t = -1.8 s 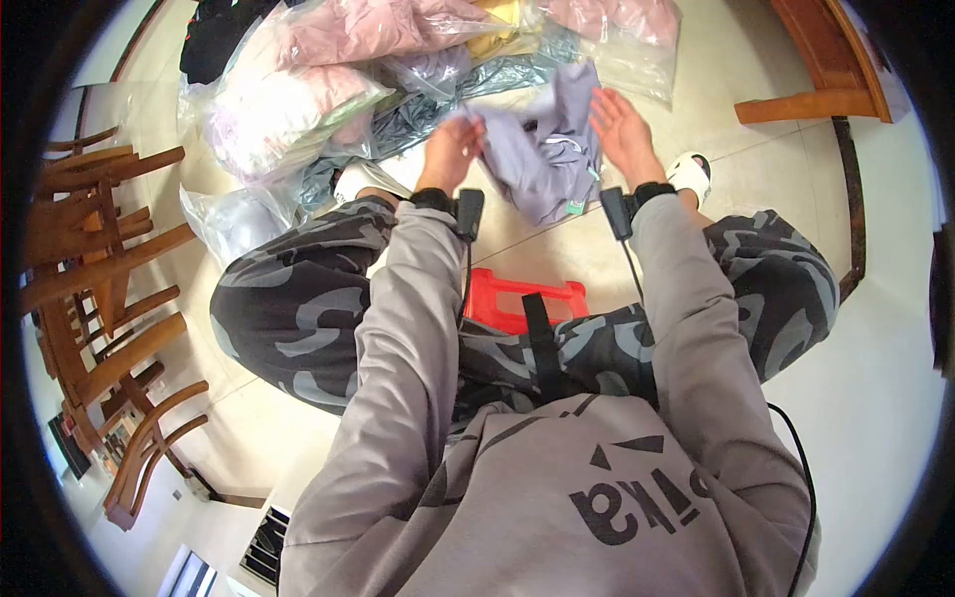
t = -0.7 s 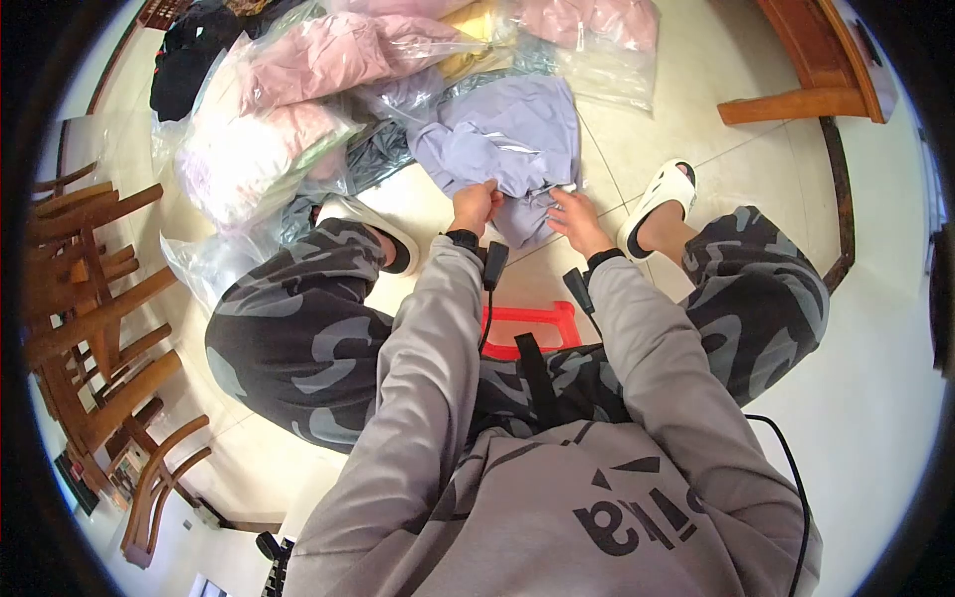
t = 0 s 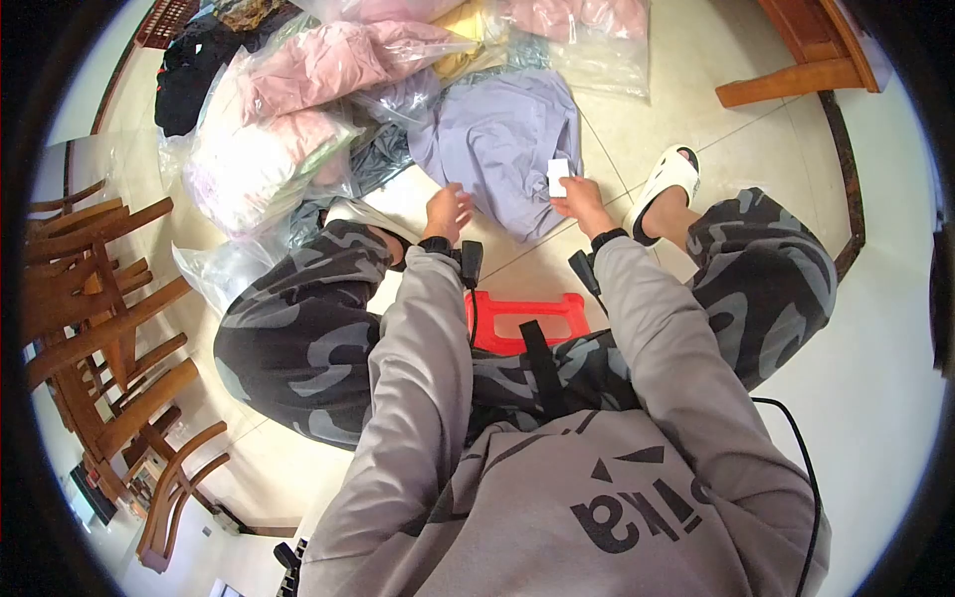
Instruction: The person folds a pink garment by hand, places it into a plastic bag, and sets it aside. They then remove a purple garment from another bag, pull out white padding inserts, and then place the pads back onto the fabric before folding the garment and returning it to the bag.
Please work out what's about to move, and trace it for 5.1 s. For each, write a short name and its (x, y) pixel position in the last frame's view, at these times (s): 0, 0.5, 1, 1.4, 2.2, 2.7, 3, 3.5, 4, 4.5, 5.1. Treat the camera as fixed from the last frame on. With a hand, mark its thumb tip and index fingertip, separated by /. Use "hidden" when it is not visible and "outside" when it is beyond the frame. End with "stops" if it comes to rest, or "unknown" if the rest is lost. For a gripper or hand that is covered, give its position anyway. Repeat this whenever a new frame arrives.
purple garment with white trim: (501, 146) (502, 144) (503, 137) (496, 144) (498, 144) (486, 156) (481, 157) (473, 165) (482, 182) (480, 179) (477, 173)
left hand: (459, 184)/(457, 183) (521, 199)/(520, 186) (516, 177)/(512, 176) (424, 217)/(431, 221) (459, 181)/(430, 168) (418, 226)/(403, 227) (430, 197)/(409, 202) (455, 247)/(451, 256) (459, 258)/(450, 267) (458, 186)/(443, 192) (442, 152)/(441, 154)
right hand: (559, 179)/(557, 180) (579, 164)/(572, 167) (589, 168)/(580, 170) (589, 173)/(579, 172) (563, 175)/(581, 155) (558, 178)/(570, 162) (564, 190)/(578, 180) (557, 197)/(561, 200) (576, 209)/(592, 205) (522, 157)/(520, 134) (523, 115)/(520, 123)

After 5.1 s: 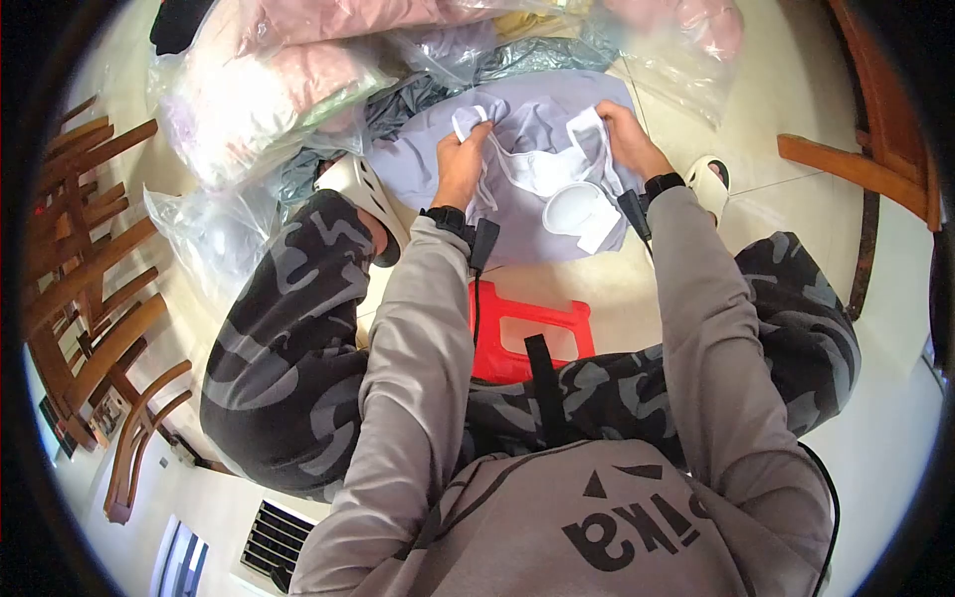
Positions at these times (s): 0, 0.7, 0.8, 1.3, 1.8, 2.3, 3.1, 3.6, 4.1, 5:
purple garment with white trim: (522, 161) (515, 164) (515, 167) (514, 167) (522, 153) (544, 156) (523, 167) (527, 166) (523, 176) (517, 175)
left hand: (489, 128)/(485, 127) (482, 206)/(457, 186) (471, 196)/(456, 192) (440, 182)/(439, 187) (562, 141)/(551, 145) (581, 176)/(583, 164) (594, 195)/(591, 179) (593, 193)/(590, 184) stops
right hand: (593, 108)/(584, 113) (582, 146)/(586, 139) (583, 141)/(584, 138) (598, 165)/(596, 163) (581, 174)/(585, 183) (600, 184)/(593, 186) (619, 182)/(615, 179) (618, 183)/(617, 180) outside outside

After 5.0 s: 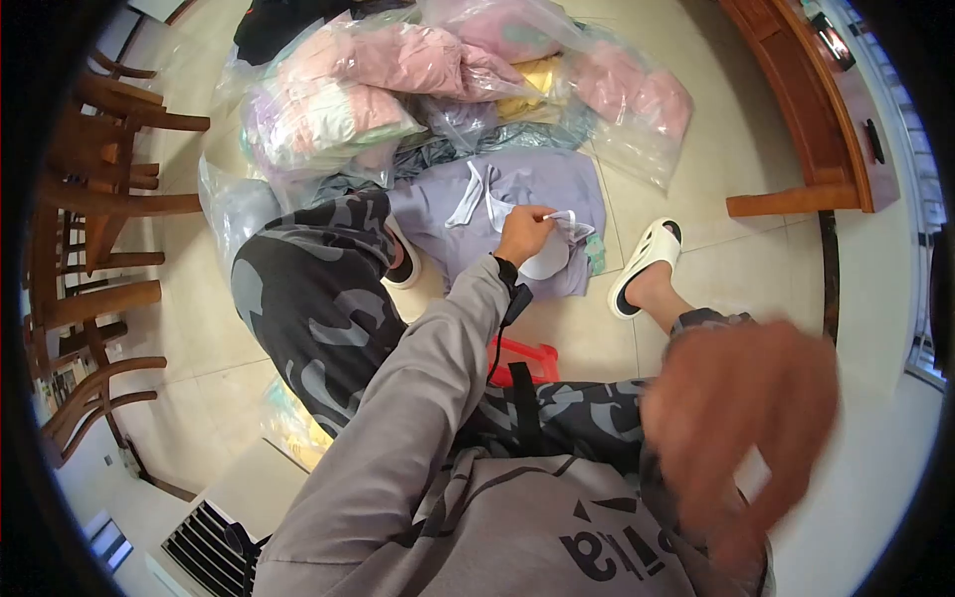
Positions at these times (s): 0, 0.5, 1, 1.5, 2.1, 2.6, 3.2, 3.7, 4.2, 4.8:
left hand: (551, 221)/(553, 214) (552, 233)/(553, 219) (550, 229)/(549, 224) (559, 213)/(554, 217) (557, 214)/(555, 215) (560, 203)/(557, 219) (555, 198)/(555, 212) (480, 209)/(477, 211) (463, 233)/(438, 218) (441, 236)/(437, 246)
right hand: (735, 498)/(713, 498) (572, 231)/(569, 210) (571, 222)/(572, 216) (571, 216)/(572, 219) (577, 208)/(576, 209) (580, 196)/(575, 203) (573, 222)/(574, 228) (578, 206)/(577, 206) (585, 197)/(588, 197) (561, 194)/(566, 188)

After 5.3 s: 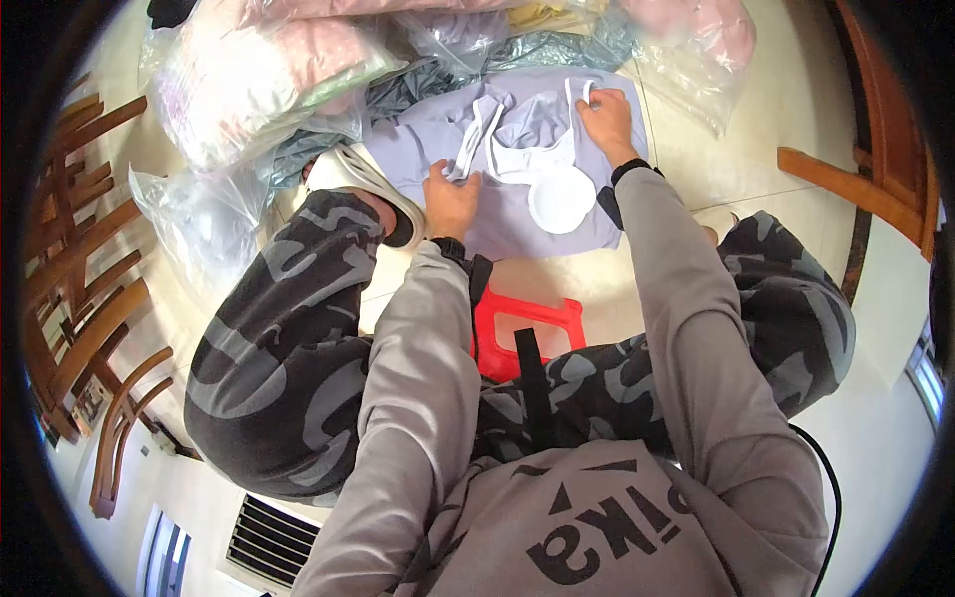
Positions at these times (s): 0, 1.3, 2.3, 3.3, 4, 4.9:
purple garment with white trim: (516, 158) (513, 159) (512, 157) (524, 186) (529, 194) (531, 192)
left hand: (475, 174)/(441, 165) (477, 186)/(446, 173) (461, 182)/(443, 183) (478, 191)/(484, 187) (477, 200)/(473, 191) (491, 202)/(479, 165)
right hand: (578, 101)/(588, 96) (584, 93)/(591, 94) (539, 88)/(546, 92) (501, 197)/(504, 200) (516, 209)/(523, 200) (513, 209)/(513, 204)

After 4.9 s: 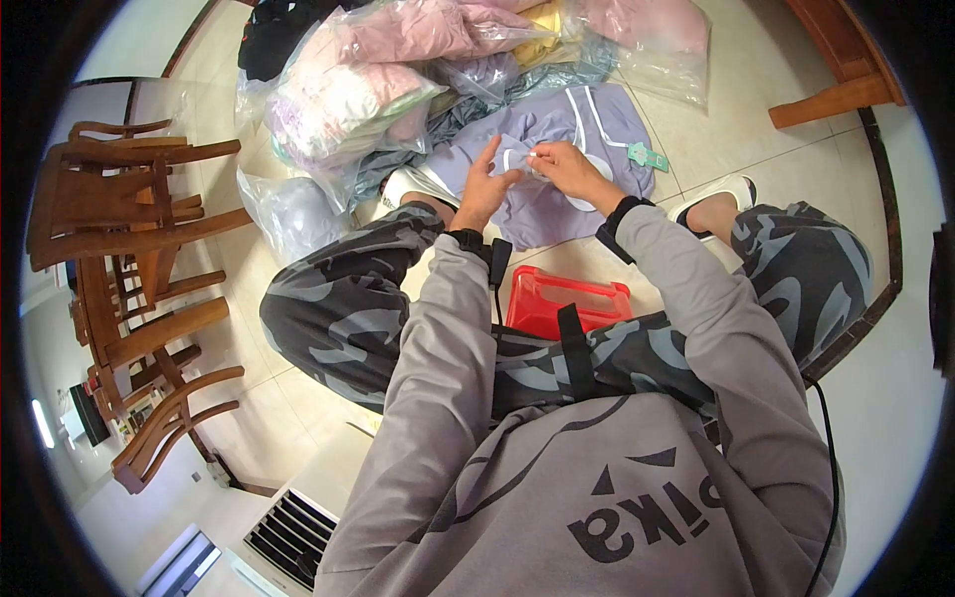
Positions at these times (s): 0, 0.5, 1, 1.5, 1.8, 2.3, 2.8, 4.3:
round white padding insert: (594, 175) (594, 175) (594, 175) (581, 182) (581, 187) (567, 184) (555, 182) (548, 191)
round white padding insert: hidden hidden hidden hidden (584, 185) (571, 181) (563, 180) (592, 177)
left hand: (514, 166)/(504, 144) (518, 162)/(518, 160) (513, 136)/(517, 142) (485, 121)/(486, 124) (481, 125)/(468, 131) (492, 189)/(484, 194) (531, 182)/(526, 187) (521, 195)/(512, 203)
right hand: (529, 163)/(531, 165) (531, 157)/(535, 162) (533, 159)/(539, 147) (581, 207)/(589, 206) (595, 194)/(610, 204) (586, 194)/(592, 200) (577, 191)/(583, 199) (618, 186)/(623, 191)

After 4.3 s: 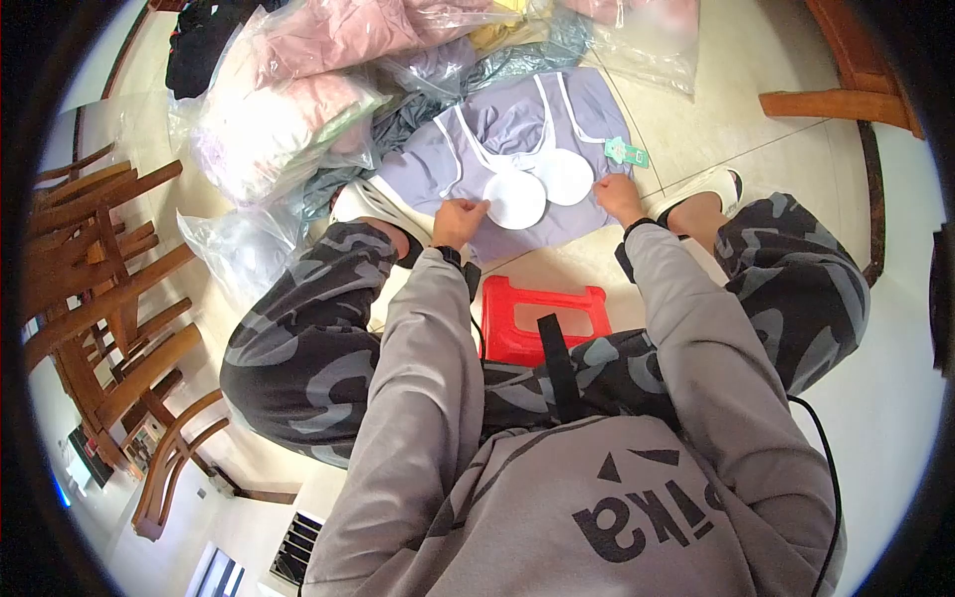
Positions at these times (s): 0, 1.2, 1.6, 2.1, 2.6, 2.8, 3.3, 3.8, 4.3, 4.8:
left hand: (485, 207)/(476, 215) (419, 186)/(396, 201) (416, 187)/(406, 201) (412, 174)/(416, 178) (461, 170)/(441, 149) (510, 170)/(483, 142) (460, 222)/(440, 218) (465, 220)/(450, 215) (499, 238)/(481, 206) (466, 211)/(432, 217)
right hand: (593, 186)/(598, 190) (626, 112)/(633, 110) (625, 109)/(647, 110) (636, 108)/(642, 109) (580, 120)/(580, 107) (540, 160)/(540, 142) (615, 174)/(628, 162) (617, 185)/(625, 169) (611, 205)/(603, 159) (583, 188)/(585, 166)

